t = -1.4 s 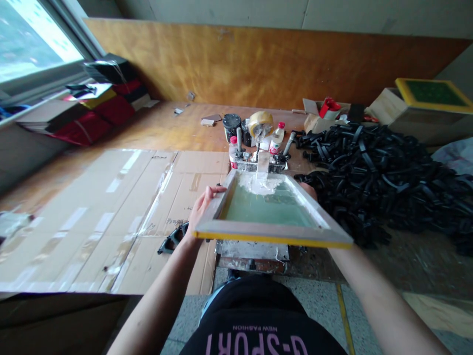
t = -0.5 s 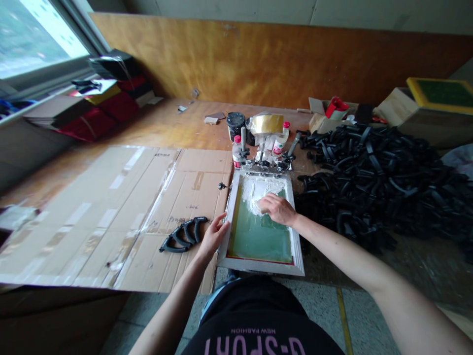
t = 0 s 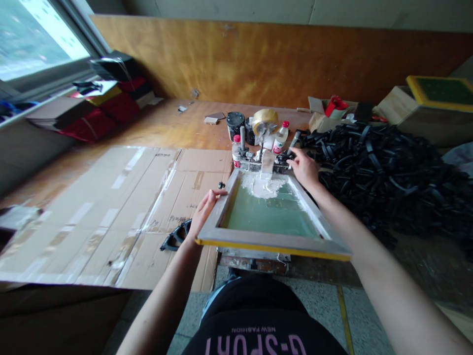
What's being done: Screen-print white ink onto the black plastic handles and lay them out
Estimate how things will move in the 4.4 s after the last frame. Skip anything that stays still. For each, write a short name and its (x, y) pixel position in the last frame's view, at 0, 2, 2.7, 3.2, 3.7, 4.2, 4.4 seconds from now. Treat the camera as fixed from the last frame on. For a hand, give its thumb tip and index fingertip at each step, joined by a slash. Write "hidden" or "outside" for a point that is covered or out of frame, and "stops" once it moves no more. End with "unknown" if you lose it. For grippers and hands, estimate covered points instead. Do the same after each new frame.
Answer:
screen printing frame: (268, 213) (267, 209) (261, 219) (262, 221) (279, 175) (278, 166) (278, 166)
small ink squeegee: (268, 164) (268, 164) (262, 208) (258, 187) (267, 156) stops
black plastic handle: hidden hidden hidden hidden (266, 202) (222, 235) (179, 266)
left hand: (215, 192)/(226, 193) (216, 190)/(228, 193) (230, 220)/(229, 214) (228, 219)/(228, 213) (210, 167)/(228, 172) (222, 235)/(232, 241) (176, 262)/(191, 267)
right hand: (289, 163)/(289, 154) (293, 195)/(289, 191) (269, 208)/(266, 210) (261, 193)/(258, 185) (284, 191)/(284, 189) (236, 241)/(234, 239) (202, 255)/(198, 248)

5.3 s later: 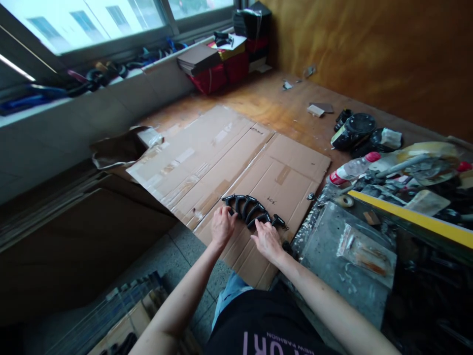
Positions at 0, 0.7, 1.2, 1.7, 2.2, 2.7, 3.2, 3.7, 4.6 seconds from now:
screen printing frame: (418, 222) (418, 222) (418, 222) (418, 222) (418, 222) (418, 222) (418, 222) (365, 261) (343, 266)
small ink squeegee: (427, 204) (427, 204) (427, 204) (427, 204) (427, 204) (427, 204) (427, 204) (427, 204) (379, 251)
nested bunch of black handles: (248, 208) (249, 165) (268, 132) stops
black plastic handle: (229, 204) (232, 163) (255, 130) (258, 130) (258, 130) hidden hidden hidden hidden
black plastic handle: hidden hidden hidden hidden hidden (399, 273) (366, 252) hidden hidden
left hand: (237, 214)/(234, 211) (256, 180)/(252, 172) (276, 142)/(270, 139) unknown
right hand: (253, 235)/(255, 221) (253, 207)/(254, 196) (248, 218)/(252, 203) unknown

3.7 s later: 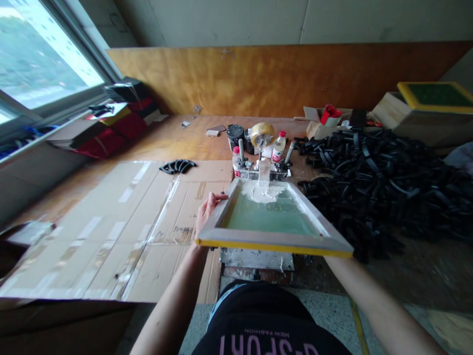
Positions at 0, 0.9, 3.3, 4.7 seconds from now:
screen printing frame: (268, 216) (261, 228) (266, 224) (266, 221)
small ink squeegee: (265, 172) (259, 204) (262, 171) (262, 171)
left hand: (213, 195)/(227, 201) (232, 226)/(231, 220) (221, 210)/(228, 208) (216, 204)/(225, 205)
right hand: (283, 202)/(279, 196) (266, 208)/(264, 211) (296, 194)/(291, 191) (284, 173)/(282, 164)

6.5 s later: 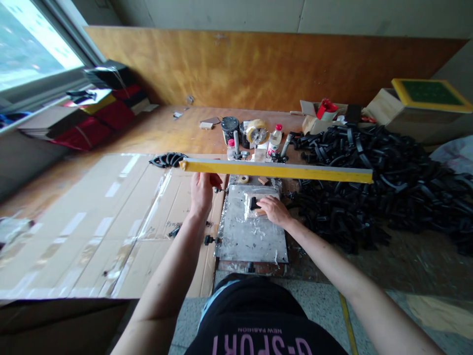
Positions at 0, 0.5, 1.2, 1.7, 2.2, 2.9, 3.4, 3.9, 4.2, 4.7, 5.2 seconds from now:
screen printing frame: (271, 171) (264, 215) (259, 224) (258, 224) (274, 169) (269, 173) (269, 173) (261, 217) (257, 223) stops
small ink squeegee: (260, 155) (260, 155) (252, 205) (250, 183) (261, 159) (261, 159) (261, 159) (261, 159) (257, 176) (255, 199) (259, 171)
black plastic handle: (258, 204) hidden hidden hidden (260, 205) (165, 252) (167, 248) (169, 244) stops
black plastic handle: hidden hidden hidden hidden hidden (293, 202) (264, 204) hidden hidden hidden hidden
left hand: (207, 167)/(216, 175) (213, 196)/(223, 199) (227, 219)/(225, 212) (226, 217)/(223, 208) (209, 171)/(222, 173) (172, 247)/(182, 254) unknown
right hand: (263, 208)/(258, 207) (294, 185)/(289, 183) (263, 209)/(262, 213) (256, 193)/(253, 184) (276, 199)/(273, 193) (294, 203)/(292, 203) (271, 208)/(268, 203) unknown

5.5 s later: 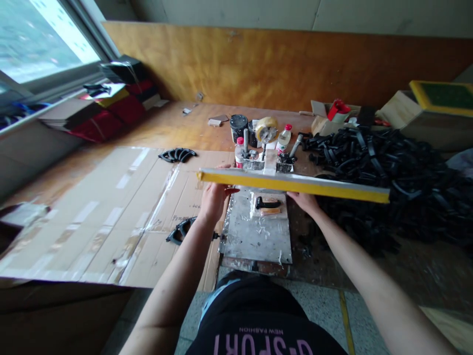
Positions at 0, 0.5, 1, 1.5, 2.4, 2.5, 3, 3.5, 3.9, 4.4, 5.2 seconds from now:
screen printing frame: (285, 183) (289, 171) (289, 171) (289, 171) (265, 224) (267, 222) (281, 195) (275, 211) (262, 222) (262, 222) (285, 180)
small ink squeegee: (271, 161) (271, 161) (271, 161) (271, 161) (271, 161) (271, 161) (271, 161) (271, 161) (266, 182) (262, 201) (268, 159)
black plastic handle: (268, 204) (260, 204) (166, 251) (167, 244) stops
left hand: (221, 172)/(229, 170) (258, 224)/(263, 227) (172, 246)/(183, 253) unknown
right hand: (289, 193)/(287, 188) (267, 213)/(263, 213) (314, 234)/(304, 234) (273, 210)/(268, 207) (289, 175)/(287, 165) (298, 175)/(295, 169) (252, 217)/(253, 206) unknown

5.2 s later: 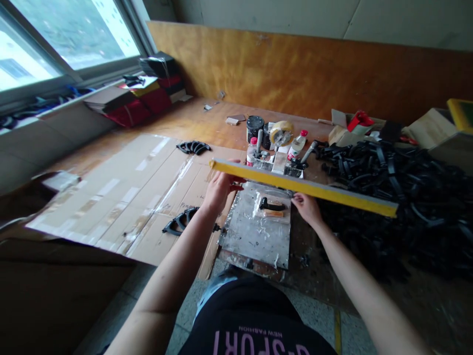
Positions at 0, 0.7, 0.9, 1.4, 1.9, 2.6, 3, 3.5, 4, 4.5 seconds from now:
screen printing frame: (292, 184) (285, 170) (285, 170) (285, 170) (285, 170) (285, 170) (285, 170) (285, 170) (285, 170) (279, 181)
black plastic handle: (200, 217) (200, 217) (200, 217) (197, 208) (196, 208) (194, 201) (195, 161) (194, 161) hidden hidden
black plastic handle: (190, 218) (190, 218) (190, 218) (186, 207) (185, 204) (184, 197) (189, 158) (189, 158) hidden hidden
black plastic handle: (181, 222) (181, 222) (181, 222) (176, 207) (175, 202) (176, 195) (182, 156) (184, 157) hidden hidden
black plastic handle: (172, 228) (172, 228) (172, 228) (167, 208) (165, 203) (166, 195) (175, 157) (178, 157) hidden hidden
black plastic handle: (272, 206) (181, 236) (163, 243) (154, 210) (151, 205) (153, 198) (165, 158) (171, 160) hidden hidden
black plastic handle: hidden hidden hidden hidden hidden hidden hidden hidden (292, 206) (268, 205)
left hand: (230, 165)/(239, 165) (183, 232)/(193, 241) (165, 239)/(177, 247) (164, 214)/(165, 216) (182, 209)/(182, 206) (188, 208)/(183, 202) (192, 166)/(186, 164) (196, 184)/(187, 175) (207, 204)/(196, 197) (227, 169)/(228, 166)

